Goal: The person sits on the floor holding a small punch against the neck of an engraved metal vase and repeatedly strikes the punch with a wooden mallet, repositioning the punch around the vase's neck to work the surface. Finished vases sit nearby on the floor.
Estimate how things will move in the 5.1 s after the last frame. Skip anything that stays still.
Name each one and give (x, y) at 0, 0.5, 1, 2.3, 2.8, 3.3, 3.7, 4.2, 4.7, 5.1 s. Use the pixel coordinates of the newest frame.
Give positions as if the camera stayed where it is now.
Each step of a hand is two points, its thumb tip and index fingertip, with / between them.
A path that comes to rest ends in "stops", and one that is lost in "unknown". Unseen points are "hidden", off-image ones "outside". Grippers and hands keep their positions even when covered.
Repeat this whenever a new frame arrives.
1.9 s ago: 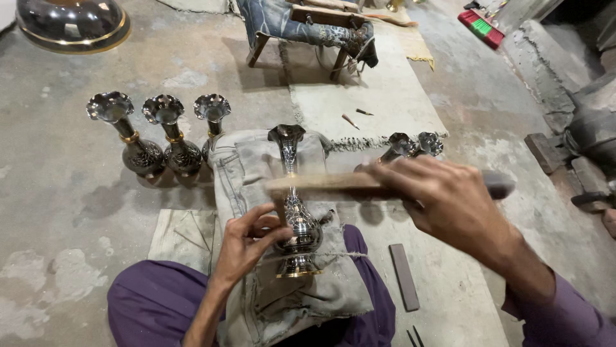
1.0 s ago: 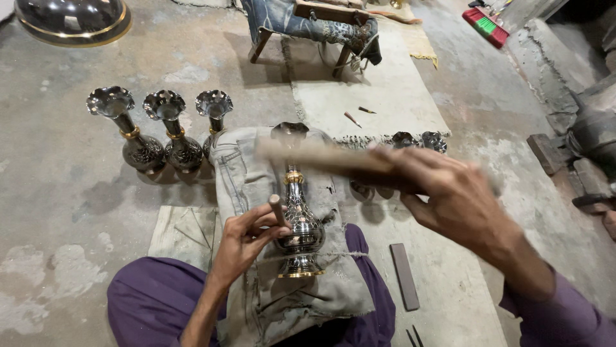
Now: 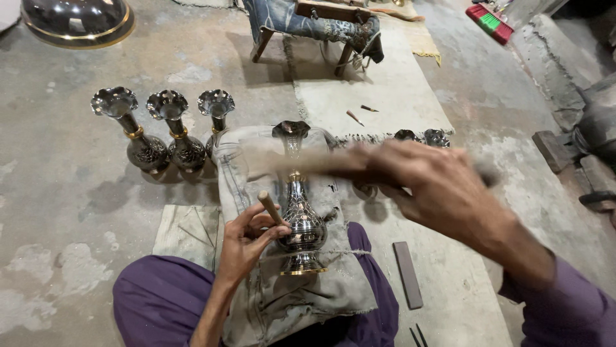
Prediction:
wooden mallet stick: (371, 166) (370, 164) (377, 176) (300, 268) (302, 260) (389, 242) (381, 231) (362, 219) (352, 236) (384, 207)
small metal punch: (271, 208) (276, 211) (273, 219) (249, 286) (278, 276) (221, 219) (290, 186) (317, 195) (324, 199) (324, 201)
left hand: (280, 228)/(278, 206) (280, 230)/(285, 207) (276, 234)/(277, 211) (261, 287)/(257, 274) (271, 272)/(271, 257) (226, 223)/(229, 213) (299, 210)/(283, 169) (308, 218)/(315, 189) (314, 218)/(323, 194) (309, 218)/(323, 195)
right hand: (379, 185)/(358, 150) (385, 180)/(370, 143) (382, 183)/(351, 159) (314, 286)/(319, 256) (312, 274)/(316, 252) (344, 259)/(354, 251) (335, 259)/(341, 257) (357, 261)/(367, 230) (366, 264)/(365, 228) (395, 241)/(403, 207)

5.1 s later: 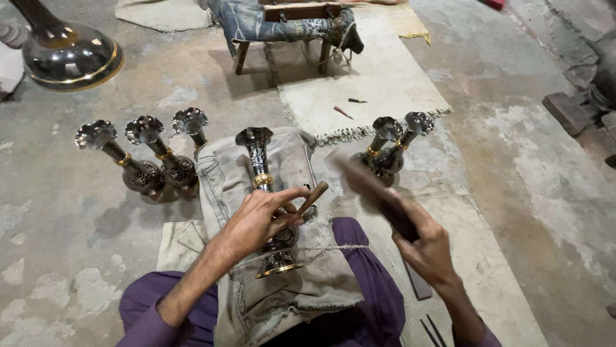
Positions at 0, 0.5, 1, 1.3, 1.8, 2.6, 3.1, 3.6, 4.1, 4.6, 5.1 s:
wooden mallet stick: (379, 199) (383, 179) (388, 183) (374, 210) (389, 199) (388, 173) (384, 184) (390, 179) (379, 168) (387, 181) (385, 156)
small metal punch: (311, 200) (304, 199) (305, 200) (307, 196) (311, 201) (300, 201) (299, 193) (300, 200) (295, 199) (292, 202) (297, 198)
left hand: (298, 219)/(310, 194) (297, 220)/(300, 191) (297, 222)/(300, 195) (296, 219)/(305, 188) (299, 221)/(310, 193) (295, 221)/(294, 194) (289, 216)/(294, 188) (292, 221)/(298, 189) (290, 221)/(294, 194) (290, 219)/(295, 198) (288, 221)/(295, 191)
right hand: (395, 231)/(398, 195) (397, 213)/(394, 175) (405, 218)/(400, 182) (386, 236)/(379, 203) (405, 222)/(397, 187) (410, 204)/(399, 168) (407, 209)/(394, 173) (410, 201)/(397, 168) (407, 197)/(392, 160) (412, 202)/(396, 166) (404, 196)/(392, 161)

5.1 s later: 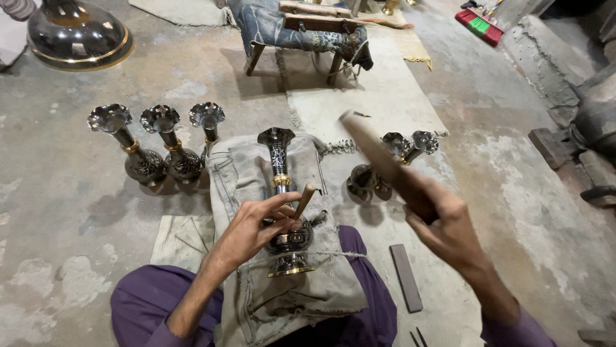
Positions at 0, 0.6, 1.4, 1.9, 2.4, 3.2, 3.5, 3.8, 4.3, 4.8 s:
wooden mallet stick: (393, 170) (386, 195) (389, 205) (386, 192) (383, 190) (374, 162) (379, 187) (375, 183) (376, 179) (388, 198)
small metal punch: (303, 202) (291, 208) (295, 202) (289, 208) (284, 209) (287, 207) (283, 207) (275, 212) (275, 209) (279, 204)
left hand: (293, 225)/(302, 195) (289, 225)/(292, 199) (288, 223)/(293, 194) (284, 226)/(289, 200) (287, 230)/(284, 204) (282, 227)/(286, 198) (280, 226)/(281, 200) (279, 229)/(275, 200) (281, 229)/(274, 200) (278, 225)/(278, 195)
right hand: (407, 210)/(400, 175) (402, 206)/(384, 176) (398, 215)/(379, 188) (402, 202)/(385, 170) (394, 197)/(371, 172) (401, 197)/(389, 159) (388, 201)/(369, 168) (389, 190)/(364, 165) (392, 190)/(366, 162) (400, 200)/(367, 179)

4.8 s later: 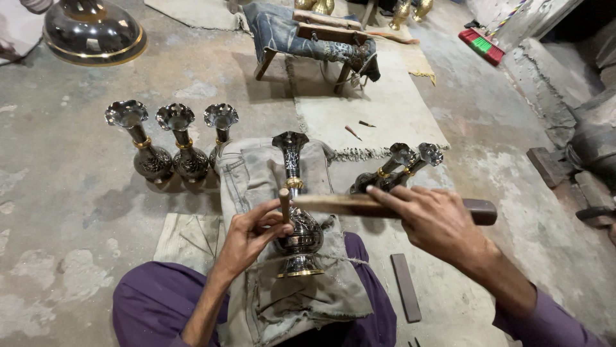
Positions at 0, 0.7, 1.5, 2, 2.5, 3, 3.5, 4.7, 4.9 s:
wooden mallet stick: (393, 206) (368, 176) (360, 196) (301, 275) (297, 263) (376, 246) (358, 204) (356, 186) (354, 181)
small metal punch: (285, 207) (280, 213) (247, 215) (261, 297) (247, 271) (263, 206) (307, 206) (307, 213) (306, 214)
left hand: (283, 228)/(284, 199) (283, 232)/(283, 206) (258, 227)/(248, 206) (263, 298)/(258, 276) (251, 293)/(252, 267) (267, 226)/(263, 200) (297, 227)/(306, 199) (298, 230)/(307, 202) (296, 232)/(304, 206)
right hand: (404, 210)/(373, 187) (386, 193)/(371, 162) (378, 206)/(366, 182) (319, 285)/(320, 262) (317, 283)/(314, 262) (332, 267)/(343, 261) (354, 258)/(362, 241) (386, 225)/(387, 207) (390, 223)/(385, 203)

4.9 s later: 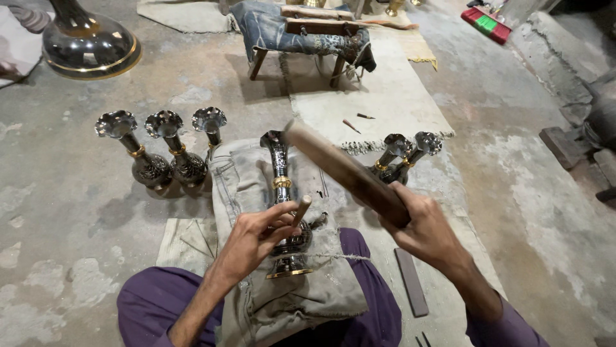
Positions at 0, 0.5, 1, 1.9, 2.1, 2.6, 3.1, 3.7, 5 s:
wooden mallet stick: (350, 175) (344, 184) (342, 184) (337, 193) (345, 181) (342, 162) (321, 170) (340, 151) (353, 173)
small metal punch: (301, 212) (298, 201) (300, 208) (293, 210) (294, 205) (291, 210) (283, 216) (289, 210) (280, 209)
left hand: (292, 231)/(299, 204) (292, 222)/(299, 198) (290, 230)/(299, 198) (289, 227)/(293, 203) (286, 226)/(291, 197) (283, 230)/(287, 202) (282, 232)/(282, 204) (283, 230)/(288, 201) (280, 229)/(280, 199)
right hand: (389, 217)/(383, 196) (394, 212)/(384, 188) (389, 212)/(376, 178) (393, 208)/(375, 178) (404, 203)/(385, 171) (391, 201)/(377, 168) (380, 196)/(364, 165) (378, 196)/(366, 150) (372, 195)/(354, 152)

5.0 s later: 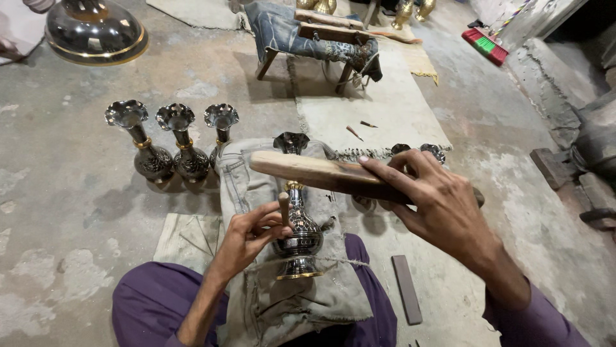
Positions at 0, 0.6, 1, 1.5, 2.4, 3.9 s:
wooden mallet stick: (364, 179) (368, 192) (345, 172) (367, 181) (347, 169) (292, 252)
small metal punch: (285, 210) (282, 216) (272, 219) (277, 213) (278, 212) (243, 269)
left hand: (283, 231)/(285, 201) (281, 232)/(284, 210) (275, 234)/(271, 209) (281, 229)/(280, 206) (281, 230)/(279, 204) (247, 291)/(249, 261)
right hand: (380, 203)/(366, 159) (373, 198)/(351, 171) (369, 197)/(352, 160) (376, 197)/(357, 161) (373, 197)/(355, 163) (310, 278)/(315, 252)

